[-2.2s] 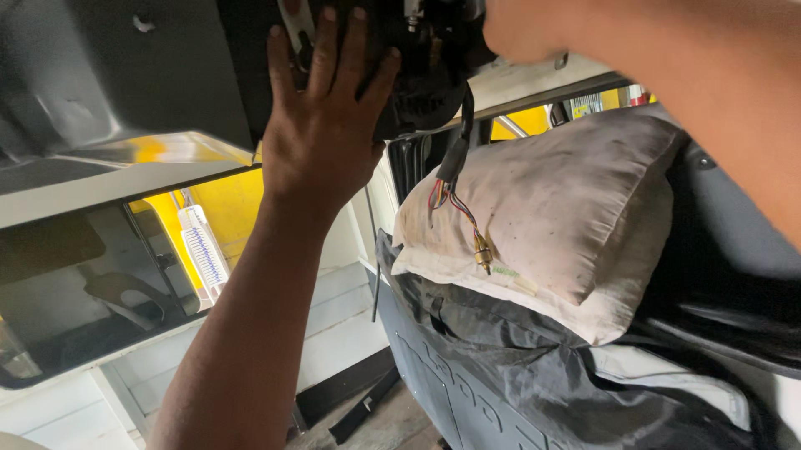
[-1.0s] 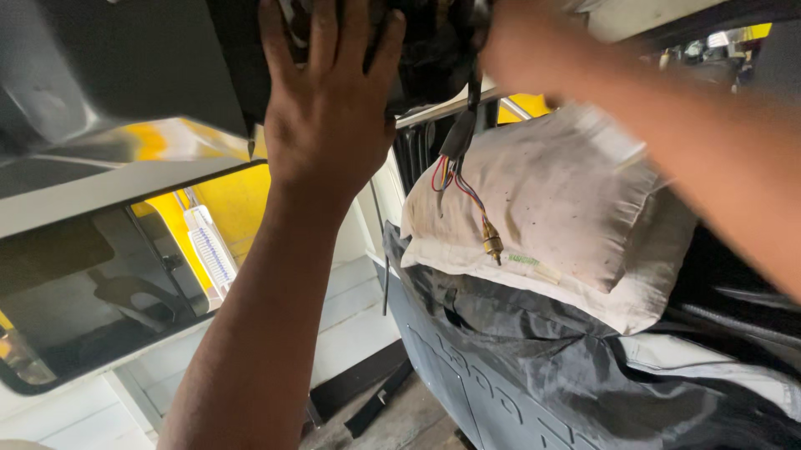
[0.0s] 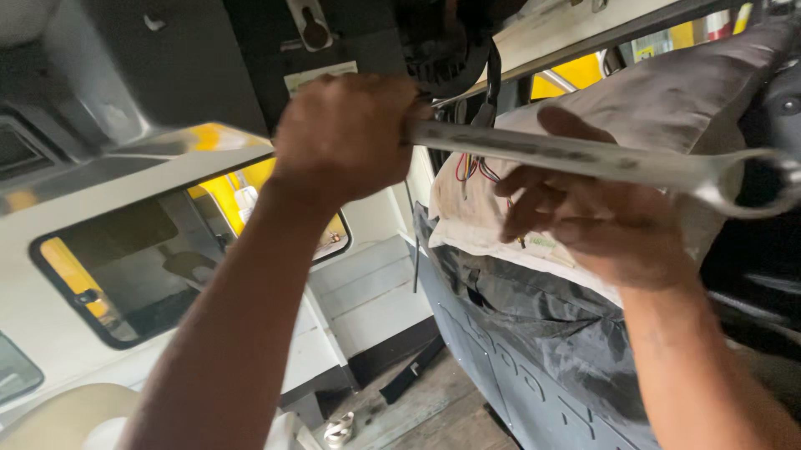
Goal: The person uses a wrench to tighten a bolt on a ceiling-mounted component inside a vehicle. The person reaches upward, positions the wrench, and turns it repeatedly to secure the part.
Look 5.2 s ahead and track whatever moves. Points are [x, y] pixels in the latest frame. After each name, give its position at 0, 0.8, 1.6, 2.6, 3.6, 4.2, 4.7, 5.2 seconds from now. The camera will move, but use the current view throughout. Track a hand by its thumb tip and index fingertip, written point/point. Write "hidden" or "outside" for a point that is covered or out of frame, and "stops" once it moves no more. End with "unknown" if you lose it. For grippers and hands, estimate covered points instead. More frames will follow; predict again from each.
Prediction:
silver combination wrench: [582, 157] [516, 123] [483, 112] hidden [481, 109] [539, 88] outside [733, 14]
left hand: [422, 111]/[402, 115] [414, 52]/outside [418, 51]/outside [412, 51]/outside [416, 46]/outside [412, 50]/outside [427, 11]/outside outside
right hand: [561, 216]/[529, 112] [494, 106]/[493, 92] [465, 109]/[464, 100] outside [462, 96]/[462, 88] [485, 32]/[484, 48] outside outside

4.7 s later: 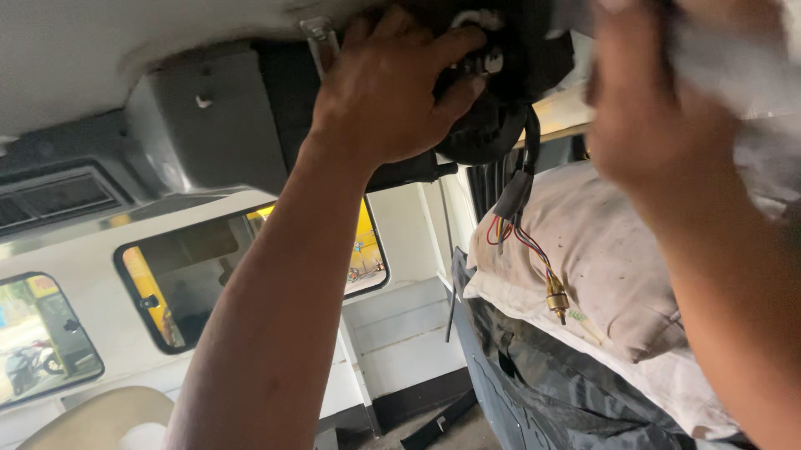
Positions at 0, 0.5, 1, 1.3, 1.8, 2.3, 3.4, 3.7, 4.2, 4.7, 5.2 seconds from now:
silver combination wrench: [707, 69] outside outside outside outside [730, 158] [651, 185] [651, 197] [641, 181] [602, 175] [573, 185]
left hand: [471, 86]/[472, 30] [491, 38]/[461, 25] unknown
right hand: [607, 41]/[607, 59] outside/[748, 86] outside/[748, 94] outside/[758, 75] outside/[783, 45] [659, 67]/[647, 86] [586, 114]/[590, 117] [583, 122]/[590, 123] [579, 113]/[603, 104] [548, 128]/[553, 112] [533, 139]/[533, 126]

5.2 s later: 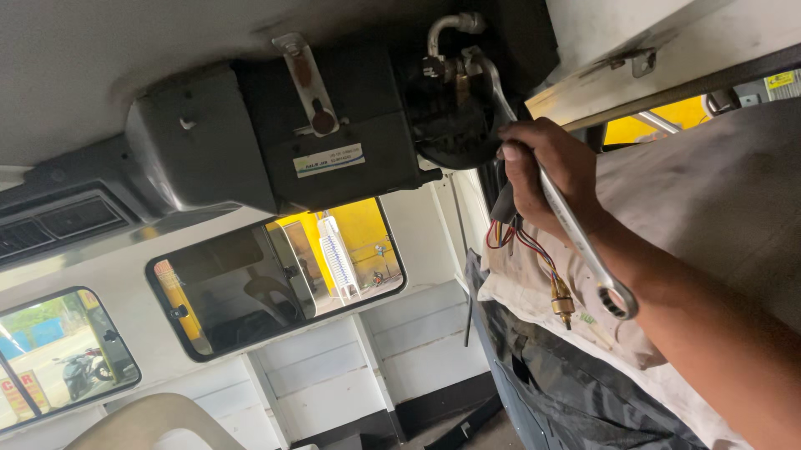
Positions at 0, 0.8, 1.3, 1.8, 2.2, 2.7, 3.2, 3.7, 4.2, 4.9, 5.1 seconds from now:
silver combination wrench: [551, 190] [590, 161] [624, 136] [578, 180] [568, 183] [558, 182] [586, 161] [625, 132] [569, 180] [553, 171] [555, 171]
left hand: [169, 318]/[135, 333] [203, 411]/[183, 404] [262, 412]/[246, 392] [465, 167]/[451, 53] [455, 146]/[456, 11] [458, 147]/[453, 12] [453, 142]/[447, 40] [451, 146]/[440, 54] [453, 148]/[440, 48] stops

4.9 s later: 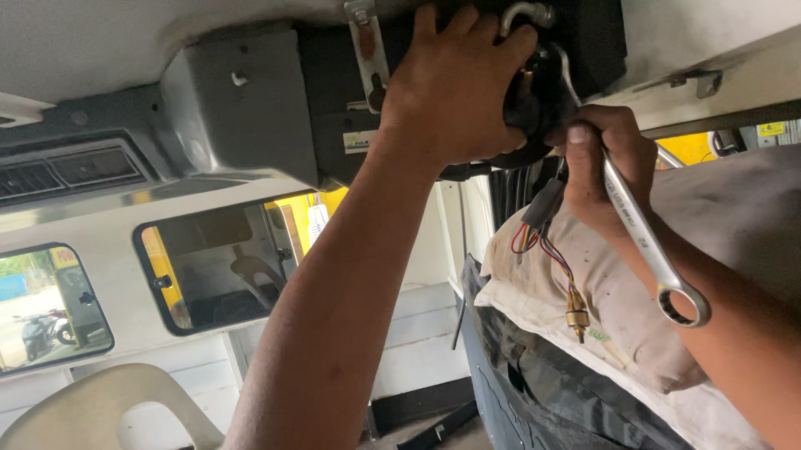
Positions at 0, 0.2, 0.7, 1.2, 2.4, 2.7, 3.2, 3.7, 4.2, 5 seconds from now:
silver combination wrench: [613, 181] [615, 182] [624, 178] hidden [694, 195] [694, 204] [702, 201] [697, 201] [695, 216] [730, 203]
left hand: [511, 141]/[523, 36] [506, 143]/[519, 38] [504, 138]/[516, 38] [506, 135]/[514, 41] [527, 58]/[532, 29] [544, 55]/[551, 29] [551, 55]/[553, 32] [527, 58]/[534, 42] [546, 59]/[554, 29] [530, 53]/[554, 14]
right hand: [575, 127]/[579, 125] [575, 127]/[580, 127] [573, 114]/[577, 115] [593, 22]/[597, 23] [645, 109]/[636, 119] [644, 114]/[631, 122] [651, 109]/[634, 119] [642, 118]/[630, 123] [636, 128]/[623, 130] [676, 108]/[656, 115]

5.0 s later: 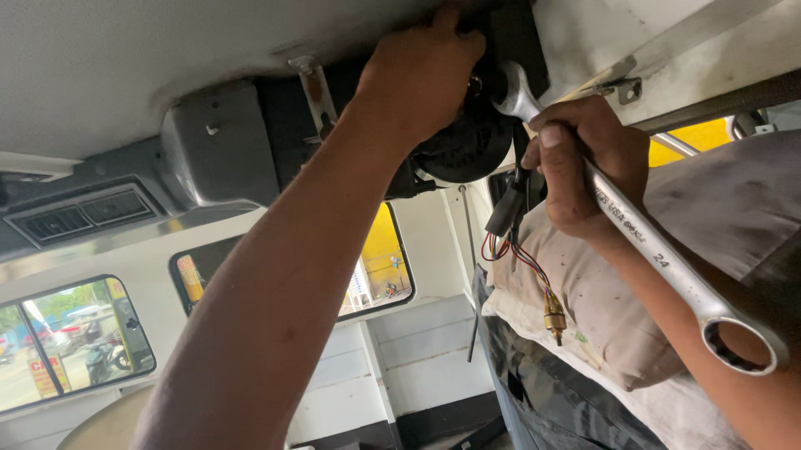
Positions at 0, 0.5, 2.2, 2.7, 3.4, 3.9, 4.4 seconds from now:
silver combination wrench: [611, 202] [611, 200] [622, 193] [629, 191] [653, 180] [629, 191] [636, 192]
left hand: [454, 84]/[469, 50] [457, 68]/[470, 51] unknown
right hand: [549, 125]/[543, 131] [554, 123]/[547, 125] [577, 115]/[555, 116] [581, 112]/[566, 115] [609, 104]/[583, 98] [566, 120]/[557, 125] [578, 117]/[564, 122]

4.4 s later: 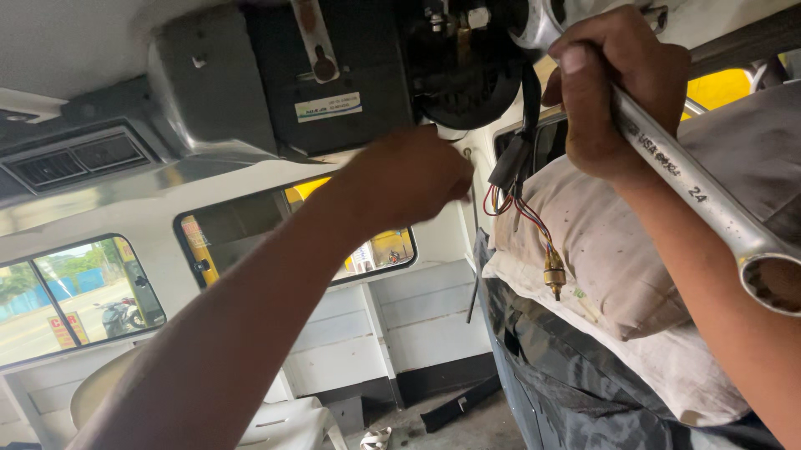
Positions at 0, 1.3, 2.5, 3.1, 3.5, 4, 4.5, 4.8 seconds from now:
silver combination wrench: [645, 138] [644, 134] [676, 128] [605, 128] [555, 154] [566, 136] [555, 148] [548, 149]
left hand: [449, 200]/[456, 195] [479, 31]/[478, 31] [518, 115]/[512, 93] [420, 219]/[423, 210] [401, 203]/[379, 204] [361, 122]/[337, 87] [349, 118]/[324, 86] [354, 112]/[327, 76]
right hand: [586, 51]/[571, 59] [587, 45]/[568, 50] [620, 39]/[593, 48] [524, 63]/[542, 58] [500, 92]/[523, 74] [510, 87]/[532, 72] [503, 94]/[523, 81] [501, 81]/[509, 65]

